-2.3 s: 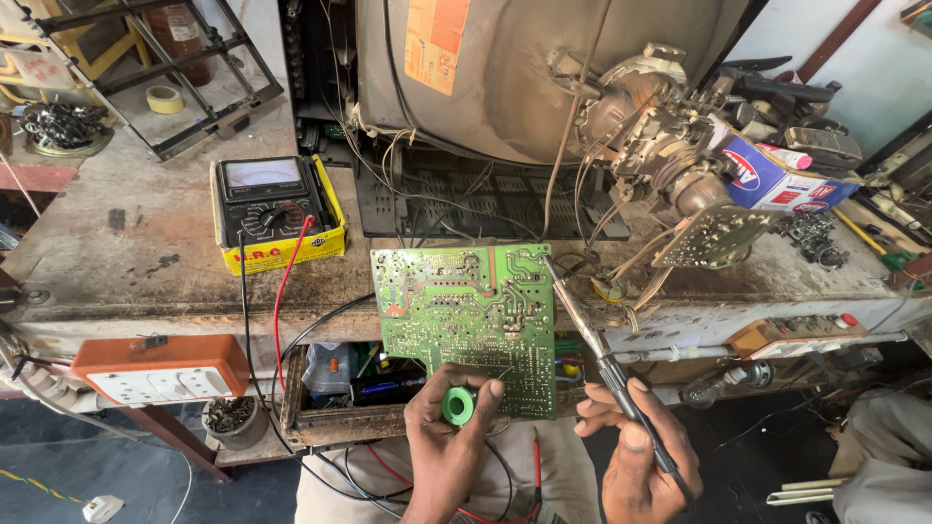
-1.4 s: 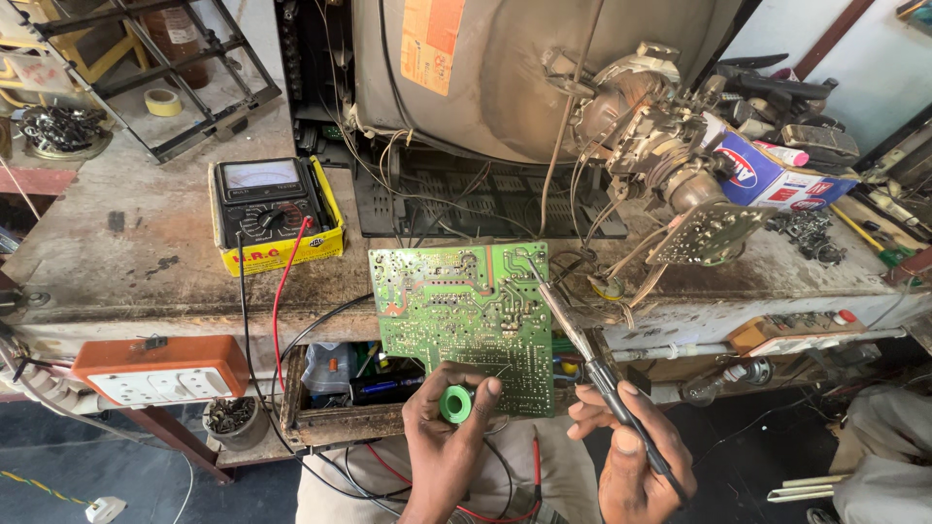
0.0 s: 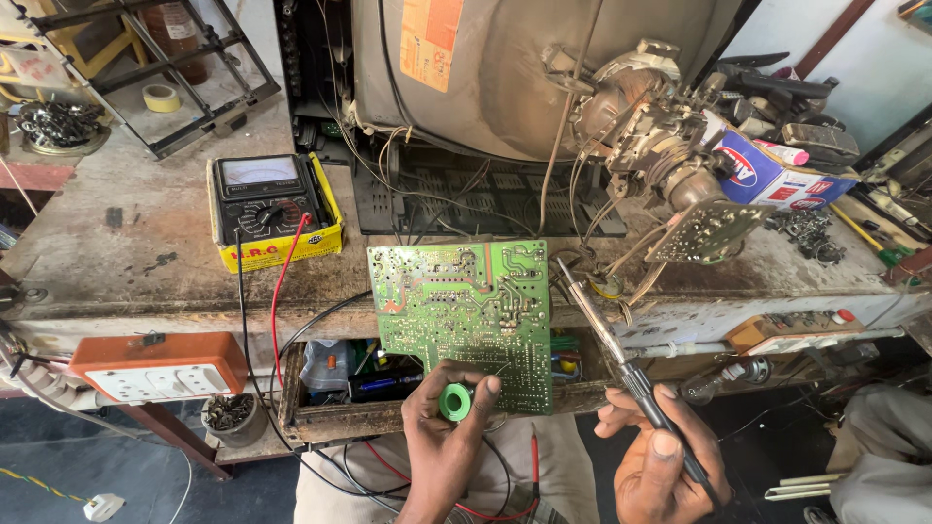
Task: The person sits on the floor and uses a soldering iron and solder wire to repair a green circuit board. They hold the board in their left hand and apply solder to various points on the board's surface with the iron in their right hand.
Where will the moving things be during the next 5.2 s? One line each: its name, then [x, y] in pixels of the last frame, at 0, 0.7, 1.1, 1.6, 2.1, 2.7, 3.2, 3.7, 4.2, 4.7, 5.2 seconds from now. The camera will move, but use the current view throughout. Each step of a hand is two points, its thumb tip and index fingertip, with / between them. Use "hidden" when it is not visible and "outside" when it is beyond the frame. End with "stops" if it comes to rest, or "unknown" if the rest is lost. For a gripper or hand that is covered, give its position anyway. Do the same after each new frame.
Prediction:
soldering iron with black handle: [631, 374] [624, 377] [628, 378] [626, 380] [627, 380] [608, 385] [600, 386] stops
green spool of solder wire: [454, 402] [455, 401] [455, 400] [453, 400] [453, 399] [453, 398] [444, 383] [449, 359] [455, 343] stops
left hand: [494, 381]/[486, 389] [494, 381]/[487, 388] [493, 380]/[486, 388] [492, 381]/[485, 387] [492, 380]/[485, 386] [490, 377]/[484, 384] [477, 362]/[472, 368] [482, 336]/[475, 339] [488, 319]/[482, 319] stops
right hand: [669, 435]/[666, 389] [662, 436]/[658, 389] [665, 435]/[662, 389] [662, 434]/[658, 390] [660, 433]/[655, 389] [650, 433]/[642, 390] [641, 433]/[635, 392] [641, 429]/[635, 390] [640, 425]/[633, 385] [635, 423]/[630, 385] [627, 425]/[628, 387]

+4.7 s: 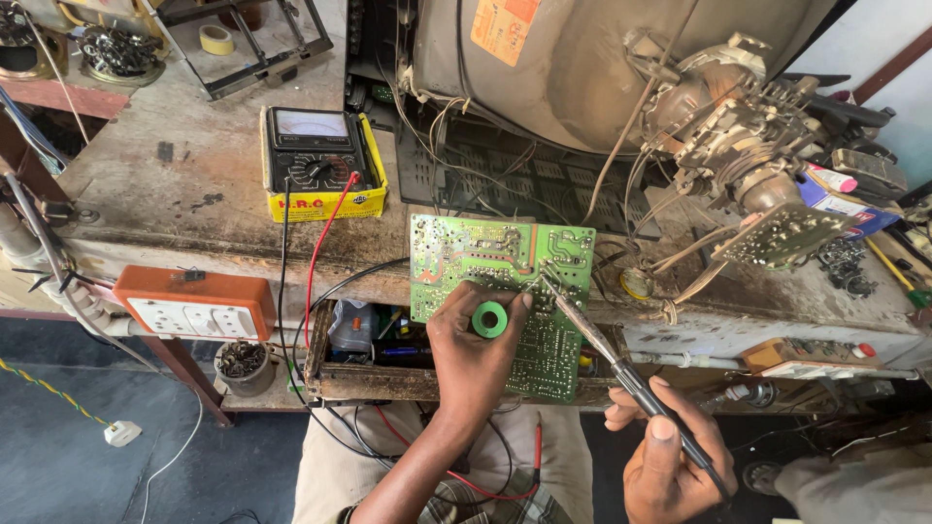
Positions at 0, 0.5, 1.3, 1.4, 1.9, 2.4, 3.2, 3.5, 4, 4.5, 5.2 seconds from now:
green spool of solder wire: [489, 319] [491, 317] [463, 322] [444, 326] [384, 339] [387, 339] stops
left hand: [525, 298]/[516, 299] [525, 296]/[516, 296] [498, 299]/[492, 301] [476, 301]/[473, 305] [413, 307]/[407, 315] [417, 310]/[411, 316] [420, 311]/[414, 316] stops

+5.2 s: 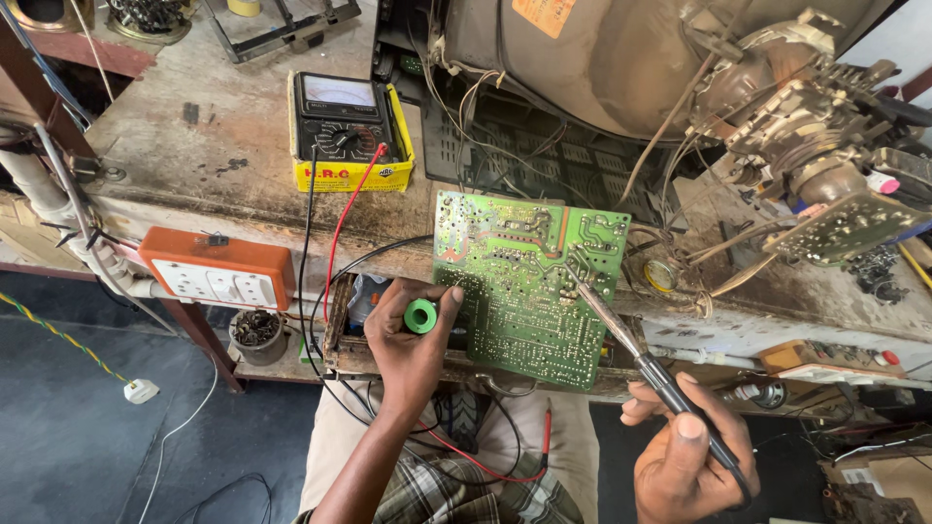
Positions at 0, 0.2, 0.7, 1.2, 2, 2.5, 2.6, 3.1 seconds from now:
green spool of solder wire: [421, 316] [422, 316] [421, 315] [422, 316] [423, 316] [429, 315] [431, 313] [488, 324]
left hand: [455, 291]/[450, 296] [456, 292]/[450, 295] [456, 291]/[448, 294] [457, 292]/[450, 297] [458, 293]/[450, 294] [464, 291]/[457, 295] [466, 291]/[459, 293] [517, 316]/[506, 321]
right hand: [691, 418]/[688, 380] [690, 418]/[685, 381] [691, 417]/[685, 381] [691, 418]/[687, 382] [700, 420]/[696, 384] [704, 425]/[699, 389] [704, 424]/[699, 388] [521, 372]/[518, 342]

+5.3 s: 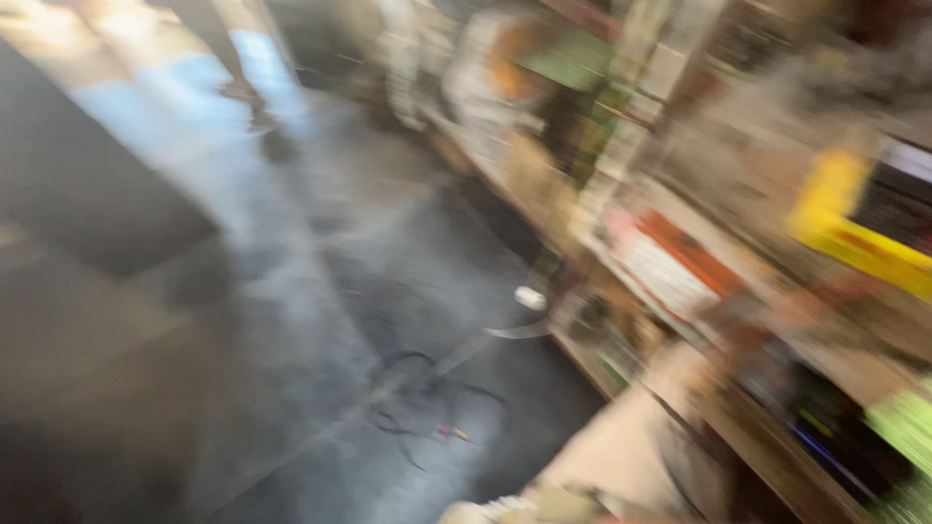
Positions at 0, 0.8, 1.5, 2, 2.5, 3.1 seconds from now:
right hand: [817, 495]/[830, 475] outside outside unknown

